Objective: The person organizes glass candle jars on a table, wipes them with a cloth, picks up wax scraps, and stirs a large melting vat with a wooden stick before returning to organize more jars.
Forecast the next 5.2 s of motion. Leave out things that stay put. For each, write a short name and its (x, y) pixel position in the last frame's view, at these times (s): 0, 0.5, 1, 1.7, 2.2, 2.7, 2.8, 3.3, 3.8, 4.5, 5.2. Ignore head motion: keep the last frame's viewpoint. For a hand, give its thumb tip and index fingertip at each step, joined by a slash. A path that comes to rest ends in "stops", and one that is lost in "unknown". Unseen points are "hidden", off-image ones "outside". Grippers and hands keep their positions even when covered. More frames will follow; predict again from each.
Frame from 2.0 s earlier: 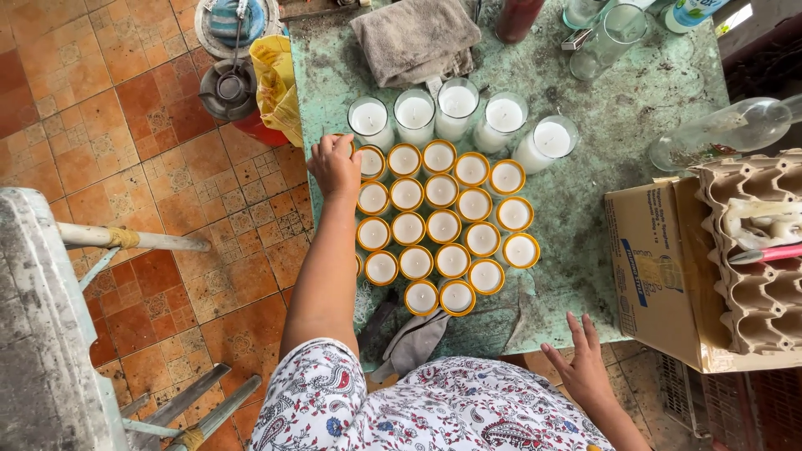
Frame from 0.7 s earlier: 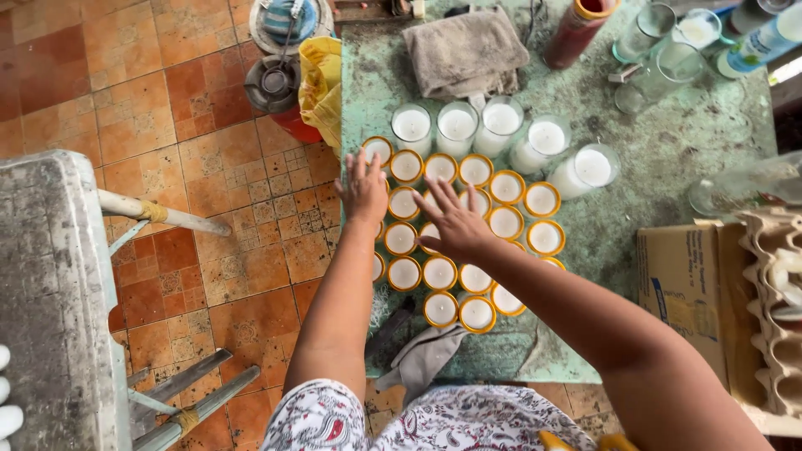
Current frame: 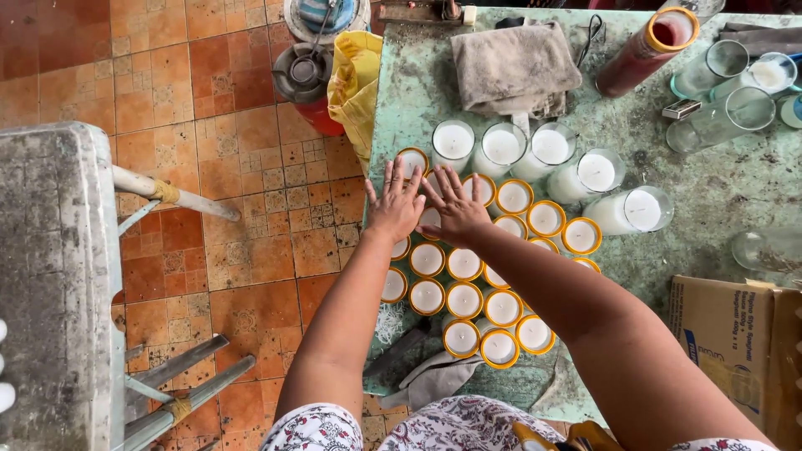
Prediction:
small grey cloth: (437, 377) (437, 377) (437, 377) (437, 377) (437, 377) (437, 377) (437, 377) (437, 377) (450, 395) outside outside
black-handled knife: (400, 352) (400, 352) (400, 352) (400, 352) (400, 352) (400, 352) (400, 352) (400, 352) (404, 353) (414, 356) outside
left hand: (424, 196)/(419, 167) (483, 226)/(476, 190) (502, 234)/(496, 195) (535, 243)/(523, 205) (482, 266)/(491, 252) (509, 378)/(514, 367) (517, 387)/(521, 380) (459, 367)/(460, 367) (426, 338)/(411, 327) (402, 348)/(388, 339) outside
right hand: (415, 229)/(420, 180) (474, 279)/(498, 231) (500, 273)/(529, 232) (511, 254)/(534, 205) (639, 260)/(642, 253) (565, 316)/(569, 309) (565, 334)/(569, 327) (532, 424)/(527, 416) (462, 405)/(464, 397) outside outside

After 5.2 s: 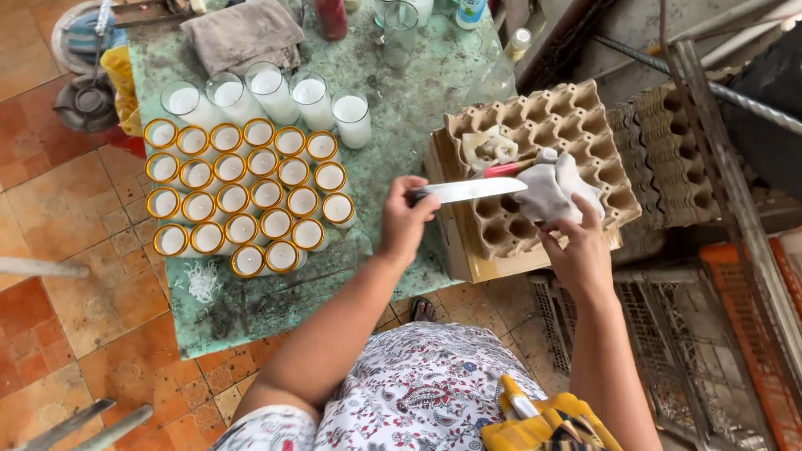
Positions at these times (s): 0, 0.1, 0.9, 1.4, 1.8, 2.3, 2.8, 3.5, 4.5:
black-handled knife: (461, 190) (484, 183) (480, 177) (531, 160) (527, 169) (527, 169) (527, 169) hidden hidden
left hand: (437, 200)/(426, 187) (459, 193)/(447, 176) (450, 182)/(445, 174) (517, 187)/(520, 188) (529, 261)/(533, 228) (408, 285)/(404, 283) (263, 313)/(258, 310) (188, 326)/(183, 322) (192, 276)/(185, 267)
right hand: (540, 237)/(546, 233) (544, 240)/(545, 234) (575, 216)/(581, 216) (568, 214)/(575, 214) (537, 239)/(542, 231) (406, 298)/(409, 290) (382, 212)/(393, 203) (395, 235)/(401, 240) (234, 330)/(220, 319)

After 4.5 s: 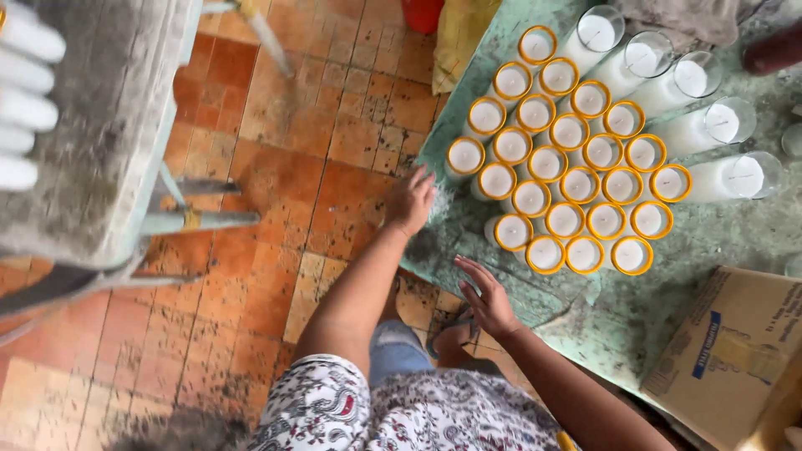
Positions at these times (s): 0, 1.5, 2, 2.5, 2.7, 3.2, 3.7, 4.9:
clump of white wax and wick scraps: (437, 200) (394, 179) (390, 188) (388, 192) (359, 207) (285, 246) (195, 415) outside
left hand: (433, 186)/(433, 173) (392, 165)/(406, 159) (391, 166)/(404, 167) (384, 174)/(395, 172) (373, 177)/(377, 170) (264, 235)/(272, 224) (170, 420)/(166, 410) outside
right hand: (461, 280)/(455, 258) (396, 184)/(407, 161) (422, 193)/(436, 175) (377, 193)/(387, 170) (362, 197)/(367, 171) (384, 260)/(379, 233) (367, 280)/(357, 258) (4, 431)/outside

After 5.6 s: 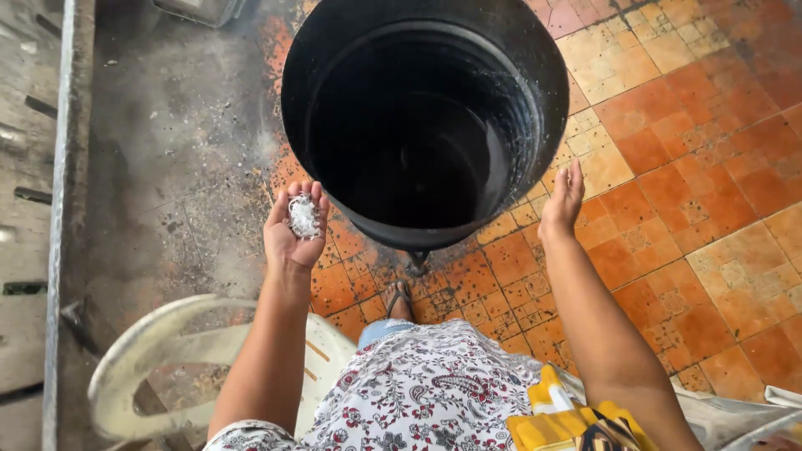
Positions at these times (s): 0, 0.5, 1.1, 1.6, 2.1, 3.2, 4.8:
clump of white wax and wick scraps: (303, 215) (354, 131) (472, 193) hidden hidden hidden hidden
left hand: (284, 195)/(296, 187) (349, 105)/(362, 106) (469, 161)/(454, 166) (390, 123)/(392, 133) (321, 134)/(326, 123) (320, 246)/(315, 227) (510, 32)/(505, 47)
right hand: (563, 172)/(574, 162) (555, 166)/(562, 158) (557, 164)/(563, 156) (556, 167)/(559, 159) (556, 164)/(562, 153) (575, 285)/(578, 293) (728, 304)/(723, 304)

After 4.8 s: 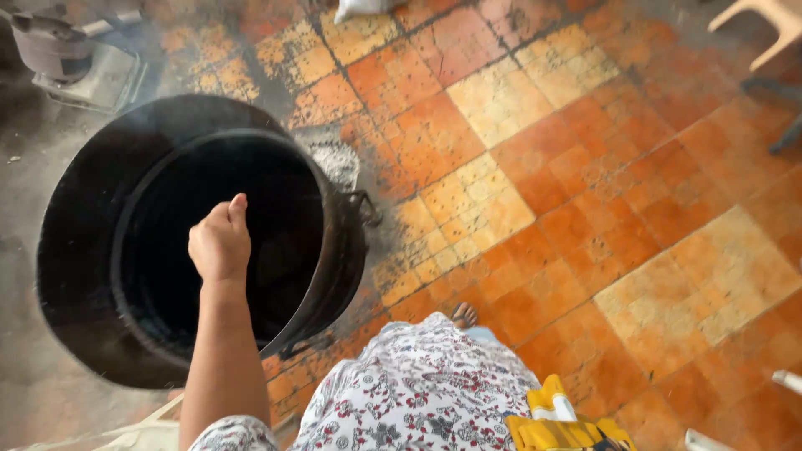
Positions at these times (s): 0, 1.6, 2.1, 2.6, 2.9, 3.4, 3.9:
left hand: (230, 199)/(238, 207) (396, 56)/(394, 64) (388, 35)/(390, 46) outside outside outside outside

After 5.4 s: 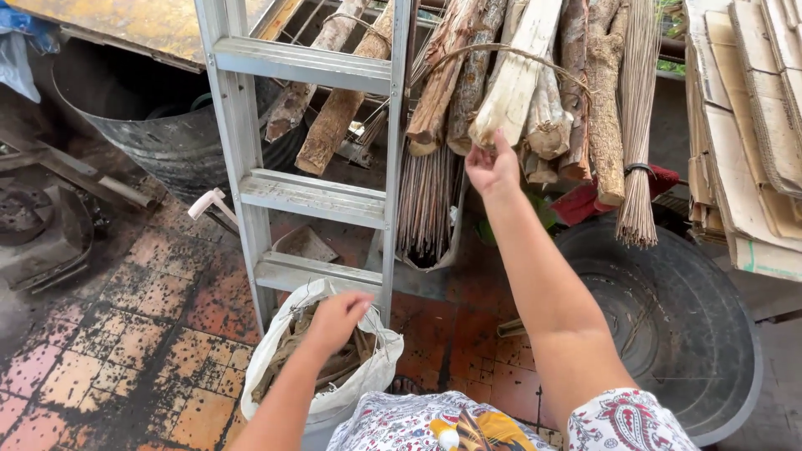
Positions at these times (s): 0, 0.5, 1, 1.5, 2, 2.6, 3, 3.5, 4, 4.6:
long pale split piece of wood: (518, 69) (493, 138) (409, 252) outside outside outside hidden outside outside outside
left hand: (366, 304)/(373, 299) (451, 200)/(441, 192) (359, 329)/(353, 308) outside outside outside outside outside unknown
right hand: (502, 129)/(492, 145) (439, 249)/(447, 250) (433, 240)/(432, 224) outside/(281, 413) outside outside outside outside outside outside

